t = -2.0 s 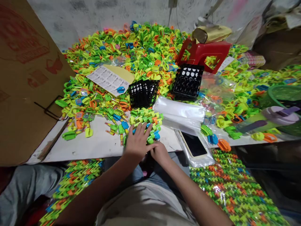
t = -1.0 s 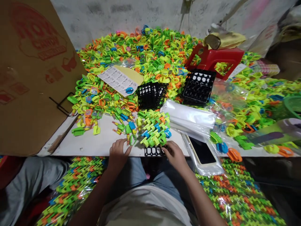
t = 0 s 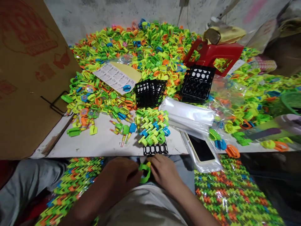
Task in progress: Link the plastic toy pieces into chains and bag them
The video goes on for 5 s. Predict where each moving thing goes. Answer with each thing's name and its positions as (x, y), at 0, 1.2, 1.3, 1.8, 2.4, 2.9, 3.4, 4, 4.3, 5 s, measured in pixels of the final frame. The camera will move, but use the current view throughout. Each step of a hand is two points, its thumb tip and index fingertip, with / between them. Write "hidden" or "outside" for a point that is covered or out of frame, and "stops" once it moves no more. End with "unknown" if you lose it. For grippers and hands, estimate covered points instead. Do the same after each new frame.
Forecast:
green plastic toy: (145, 173) (170, 141) (170, 141) (168, 141) (165, 141) stops
green plastic toy: (126, 131) (126, 131) (126, 131) (126, 131) (126, 131) (107, 141) (134, 154) (131, 150) (132, 151) (138, 151)
left hand: (141, 171)/(133, 180) (172, 143)/(172, 130) (171, 143)/(172, 130) (176, 140)/(172, 130) (124, 139)/(121, 140) (118, 152)/(118, 148) (144, 154)/(145, 152) (142, 150)/(142, 150) (141, 150)/(142, 150) (145, 150)/(143, 153)
right hand: (151, 164)/(147, 160) (165, 147)/(161, 147) (165, 147)/(162, 147) (167, 146)/(164, 148) (167, 151)/(167, 154) (127, 160)/(124, 158) (154, 160)/(149, 151) (152, 161)/(146, 151) (152, 161)/(146, 151) (155, 164)/(146, 151)

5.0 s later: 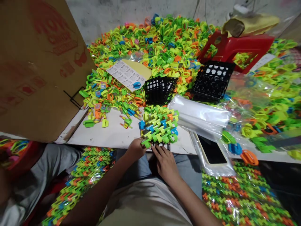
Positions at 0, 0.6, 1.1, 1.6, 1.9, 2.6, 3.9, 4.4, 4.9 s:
orange plastic toy: hidden hidden (108, 123) (121, 140) (138, 155) (167, 154) (147, 138) (155, 141) (155, 141)
orange plastic toy: hidden hidden hidden (122, 123) (134, 139) (140, 148) hidden (141, 148) (141, 148)
yellow plastic toy: (105, 122) (105, 122) (105, 122) (105, 122) (105, 122) (105, 122) (105, 122) (105, 122) (115, 136)
left hand: (152, 146)/(150, 148) (105, 108)/(102, 103) (113, 118)/(111, 108) (123, 129)/(120, 117) (135, 144)/(134, 131) (142, 149)/(142, 144) (151, 140)/(154, 128) (144, 141)/(139, 127) (123, 141)/(121, 143)
right hand: (161, 160)/(153, 146) (159, 158)/(152, 147) (161, 158)/(152, 147) (160, 160)/(152, 153) (145, 164)/(139, 153) (156, 150)/(156, 149) (153, 148)/(150, 146) (152, 146)/(152, 145) (162, 152)/(159, 153)

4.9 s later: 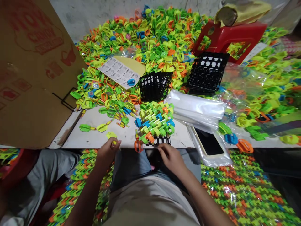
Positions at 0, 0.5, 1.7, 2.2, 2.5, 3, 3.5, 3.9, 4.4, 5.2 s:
yellow plastic toy: (112, 136) (162, 155) (159, 141) (154, 137) hidden hidden hidden hidden hidden hidden
yellow plastic toy: (102, 127) (102, 127) (102, 127) (102, 127) (102, 127) (102, 127) (102, 127) (103, 126) (138, 162) (180, 146)
left hand: (120, 141)/(118, 144) (145, 164)/(161, 150) (161, 145)/(155, 132) (157, 139)/(158, 129) (161, 138)/(159, 126) (168, 138)/(165, 121) (162, 138)/(163, 123) (107, 127)/(105, 121) (134, 161)/(138, 159) (162, 141)/(165, 133)
right hand: (160, 149)/(157, 150) (150, 168)/(153, 173) (158, 147)/(153, 145) (160, 146)/(154, 146) (160, 144)/(155, 146) (160, 145)/(156, 145) (161, 143)/(157, 143) (160, 144)/(158, 144) (153, 171)/(151, 157) (170, 144)/(168, 142)

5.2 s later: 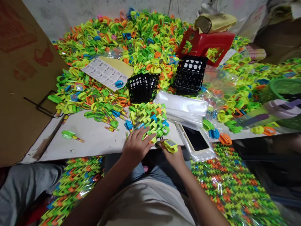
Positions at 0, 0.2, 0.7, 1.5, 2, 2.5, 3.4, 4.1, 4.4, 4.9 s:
orange plastic toy: (128, 148) (128, 148) (128, 148) (128, 148) (128, 148) (128, 148) (128, 148) (134, 166) (175, 147) (174, 145)
yellow plastic toy: (170, 146) (166, 146) (161, 143) (153, 140) hidden hidden hidden hidden hidden hidden
green plastic toy: (69, 135) (69, 135) (69, 135) (69, 135) (69, 135) (69, 135) (92, 132) stops
left hand: (153, 143)/(155, 134) (156, 146)/(156, 132) (164, 148)/(155, 133) (156, 141)/(159, 129) (158, 138)/(158, 128) (163, 143)/(161, 124) (97, 143)/(89, 140) (133, 159)/(136, 161) (151, 155)/(153, 143) (161, 147)/(161, 130)
right hand: (161, 145)/(159, 143) (160, 145)/(157, 144) (158, 146)/(153, 143) (157, 145)/(153, 146) (156, 143)/(153, 144) (158, 145)/(153, 144) (161, 149)/(158, 148) (145, 165)/(143, 156) (162, 147)/(160, 145) (162, 144)/(161, 143)

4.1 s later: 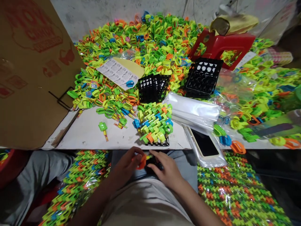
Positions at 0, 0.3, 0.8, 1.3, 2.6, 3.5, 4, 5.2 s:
black rack filled with colorful toys: (155, 124) (155, 123) (156, 123) (156, 124) (156, 125) (155, 127) (155, 130) (155, 130)
orange plastic toy: (142, 162) (183, 148) (181, 147) (170, 141) (167, 139) (169, 141) stops
clear plastic bag: hidden hidden hidden hidden (192, 109) (182, 105) (191, 25) (160, 70)
left hand: (141, 155)/(143, 157) (159, 153)/(162, 142) (168, 147)/(169, 131) (173, 144)/(169, 128) (145, 124)/(147, 115) (151, 129)/(151, 118) (161, 105)/(157, 93) (154, 96)/(153, 93)
right hand: (151, 163)/(150, 154) (169, 147)/(167, 146) (169, 145)/(168, 143) (168, 146)/(162, 145) (170, 121)/(170, 113) (190, 100)/(188, 99) (214, 20)/(205, 38) (182, 33)/(181, 47)

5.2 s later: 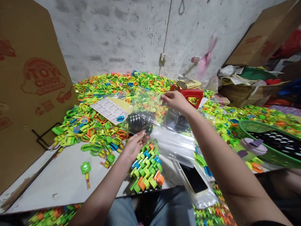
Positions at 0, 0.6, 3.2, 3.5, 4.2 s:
clear plastic bag: (148, 116) (129, 157) (148, 151) (147, 151) (147, 105)
left hand: (144, 134)/(143, 131) (113, 139)/(118, 140) (137, 143)/(139, 140) (133, 135)/(136, 131) (120, 92)/(113, 104)
right hand: (160, 96)/(160, 102) (171, 131)/(168, 127) (157, 143)/(155, 140) (165, 137)/(163, 129) (174, 93)/(170, 91)

